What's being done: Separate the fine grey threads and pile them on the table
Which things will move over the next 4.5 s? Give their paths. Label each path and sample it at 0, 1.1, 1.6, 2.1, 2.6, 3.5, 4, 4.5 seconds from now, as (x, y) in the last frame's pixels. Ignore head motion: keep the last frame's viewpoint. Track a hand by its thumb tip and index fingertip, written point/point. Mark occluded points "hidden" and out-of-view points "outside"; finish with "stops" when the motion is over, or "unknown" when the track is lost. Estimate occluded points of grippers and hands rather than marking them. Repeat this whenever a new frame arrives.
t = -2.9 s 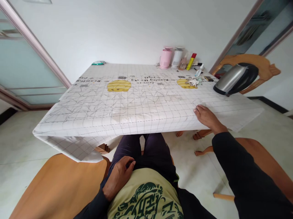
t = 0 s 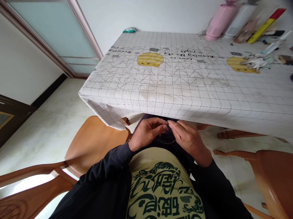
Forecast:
thin grey wire thread: (168, 142) (167, 132) (167, 138) (173, 149) (173, 148) (171, 147) (167, 125) (166, 128)
left hand: (168, 125)/(169, 126) (155, 118)/(152, 113) (161, 124)/(164, 124) (168, 131)/(171, 131) (166, 129)/(169, 131) (162, 126)/(165, 129) (157, 123)/(160, 123) (160, 127)/(160, 130)
right hand: (172, 126)/(164, 122) (175, 122)/(170, 125) (180, 124)/(173, 126) (172, 125)/(168, 124) (172, 128)/(167, 127) (171, 130)/(165, 126) (171, 132)/(166, 130) (177, 122)/(172, 125)

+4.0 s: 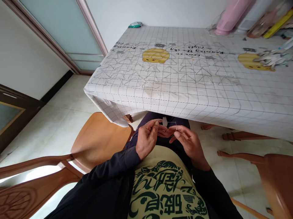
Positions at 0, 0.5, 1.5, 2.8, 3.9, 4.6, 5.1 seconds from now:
thin grey wire thread: (171, 123) (170, 127) (170, 126) (185, 125) (169, 124) (166, 125) (164, 123)
left hand: (161, 121)/(164, 122) (164, 126)/(164, 129) (159, 129)/(161, 132) (166, 132)/(167, 133) (158, 131)/(161, 133) (158, 128)/(158, 128) (168, 138)/(167, 136)
right hand: (175, 131)/(169, 129) (181, 121)/(176, 124) (180, 123)/(175, 125) (169, 129)/(164, 125) (178, 121)/(167, 120) (176, 127)/(173, 131) (170, 125)/(169, 132)

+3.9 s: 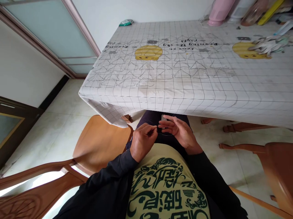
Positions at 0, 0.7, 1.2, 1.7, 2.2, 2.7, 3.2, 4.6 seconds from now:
thin grey wire thread: (167, 121) (164, 123) (161, 121) (159, 127) (157, 131) (164, 130) (166, 128) (166, 128)
left hand: (156, 129)/(159, 131) (155, 126)/(155, 126) (166, 136)/(165, 133) (156, 115)/(161, 114) (161, 119)/(161, 119) (162, 121)/(168, 119) (165, 123)/(170, 121) (162, 124)/(165, 123)
right hand: (175, 117)/(165, 118) (173, 124)/(170, 128) (167, 123)/(167, 130) (165, 126)/(166, 131) (164, 126)/(165, 129) (172, 121)/(168, 123) (174, 122)/(170, 124) (172, 121)/(171, 126)

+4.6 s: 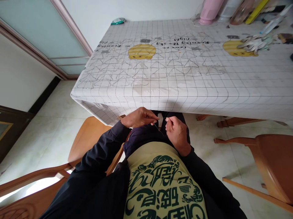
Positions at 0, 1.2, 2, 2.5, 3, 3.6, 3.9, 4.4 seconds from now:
thin grey wire thread: (162, 126) (168, 121) (163, 122) (164, 123) (164, 122) (161, 120) (164, 122) (167, 118)
left hand: (157, 122)/(160, 122) (170, 130)/(170, 130) (160, 126)/(160, 126) (159, 126)/(162, 125) (159, 124)/(160, 124) (157, 123)/(157, 125) (159, 123)/(157, 125) (156, 123)/(157, 125)
right hand: (168, 119)/(167, 124) (177, 116)/(174, 119) (173, 122)/(171, 121) (173, 123)/(171, 122) (174, 124)/(172, 123) (172, 126)/(170, 125) (172, 125)/(171, 125) (177, 118)/(175, 118)

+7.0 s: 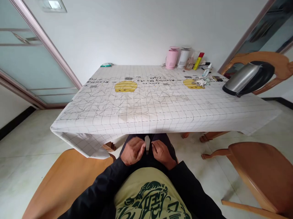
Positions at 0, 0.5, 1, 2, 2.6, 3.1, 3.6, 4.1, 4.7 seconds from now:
left hand: (145, 145)/(147, 144) (145, 152)/(144, 157) (145, 152)/(144, 157) (145, 152)/(144, 156) (145, 152)/(144, 157) (145, 152)/(143, 157) (139, 149)/(141, 151) (81, 114)/(79, 109) (86, 108)/(80, 104)
right hand: (154, 146)/(150, 144) (150, 150)/(151, 153) (150, 150)/(151, 153) (150, 149)/(151, 153) (150, 149)/(151, 153) (150, 150)/(151, 153) (151, 150)/(151, 153) (150, 152)/(151, 156) (151, 154)/(151, 158)

